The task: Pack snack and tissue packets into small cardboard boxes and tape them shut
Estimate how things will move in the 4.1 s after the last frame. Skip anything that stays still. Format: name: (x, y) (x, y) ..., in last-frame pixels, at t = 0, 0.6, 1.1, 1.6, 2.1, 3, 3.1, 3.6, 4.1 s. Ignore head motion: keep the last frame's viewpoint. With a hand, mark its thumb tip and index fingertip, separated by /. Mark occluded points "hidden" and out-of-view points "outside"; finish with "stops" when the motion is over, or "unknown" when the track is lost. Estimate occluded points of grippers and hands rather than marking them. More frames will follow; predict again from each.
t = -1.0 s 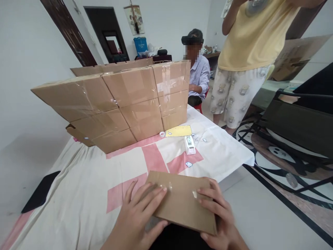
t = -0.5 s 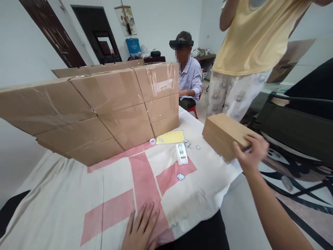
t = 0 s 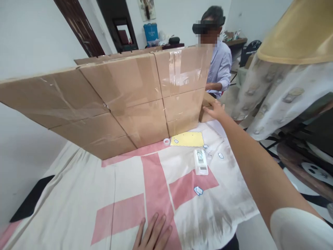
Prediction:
small cardboard box with notched flaps: (65, 139) (65, 139) (73, 128) (73, 125) outside outside outside (117, 235) outside
pink and teal wet tissue packet: hidden (11, 160) (66, 135) (69, 130) outside outside outside hidden outside
left hand: (167, 245)/(170, 226) (67, 244)/(87, 232) (72, 138)/(74, 139) (66, 134)/(69, 134) outside outside/(69, 241) outside unknown
right hand: (207, 105)/(211, 103) (87, 187)/(83, 170) (66, 138)/(69, 123) (72, 136)/(69, 134) outside unknown

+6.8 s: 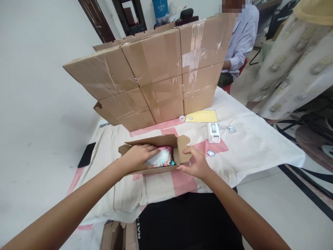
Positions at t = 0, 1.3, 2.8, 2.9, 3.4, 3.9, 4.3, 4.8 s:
left hand: (152, 165)/(160, 153) (157, 165)/(162, 152) (130, 159)/(122, 149) (131, 158)/(123, 146) (128, 160)/(122, 143) (163, 166)/(162, 148) stops
right hand: (176, 168)/(183, 155) (177, 168)/(184, 153) (177, 157)/(178, 143) (175, 153)/(177, 137) (173, 152)/(169, 144) (208, 145)/(206, 140) (218, 133)/(218, 134) (220, 131)/(217, 134)

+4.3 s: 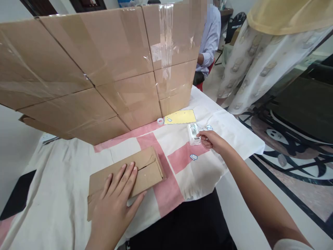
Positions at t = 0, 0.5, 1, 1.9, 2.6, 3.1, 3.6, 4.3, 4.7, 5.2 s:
right hand: (198, 134)/(199, 136) (200, 132)/(197, 135) (193, 132)/(198, 133) (196, 128)/(202, 134) (196, 137)/(204, 141) (196, 138)/(204, 144) (197, 139)/(205, 145) (199, 138)/(202, 142) (197, 141)/(196, 145) (196, 142)/(194, 146)

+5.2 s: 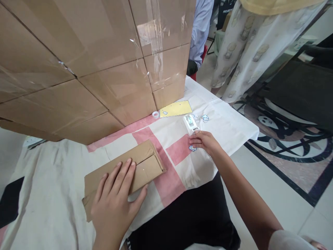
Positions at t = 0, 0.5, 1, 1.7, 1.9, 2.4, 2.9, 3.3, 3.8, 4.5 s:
small cardboard box with notched flaps: (124, 177) (121, 180) (114, 190) (110, 188) (117, 179) (122, 176) (123, 175) stops
strip of clear tape: (194, 133) (190, 147) (153, 215) (119, 203) (111, 200) (92, 193) (93, 187) (101, 183) (98, 185) (104, 181)
left hand: (142, 182)/(135, 162) (143, 181)/(134, 162) (152, 221)/(150, 216) outside outside (97, 208)/(86, 209) (93, 193)/(86, 191) (101, 187)/(96, 185) (95, 193)/(88, 194) (103, 185)/(101, 181)
right hand: (193, 132)/(192, 137) (200, 143)/(198, 146) (166, 218)/(154, 233) (125, 171)/(114, 157) (129, 169)/(121, 158) (134, 172)/(127, 162) stops

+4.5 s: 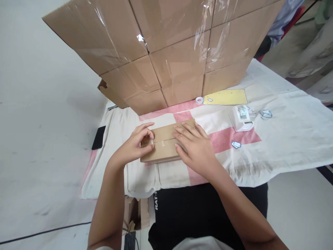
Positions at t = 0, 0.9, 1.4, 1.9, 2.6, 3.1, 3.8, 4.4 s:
small blue-edged white label: (236, 144) (236, 144) (236, 144) (236, 144) (241, 149) (235, 139) (238, 97) hidden
left hand: (153, 144)/(152, 141) (154, 151)/(154, 130) (154, 140)/(153, 130) stops
right hand: (177, 142)/(172, 135) (176, 143)/(171, 136) (175, 144)/(170, 137) (174, 145)/(170, 138) (239, 146)/(237, 148) (236, 140)/(232, 135) (233, 98)/(235, 99) (234, 102)/(235, 100)

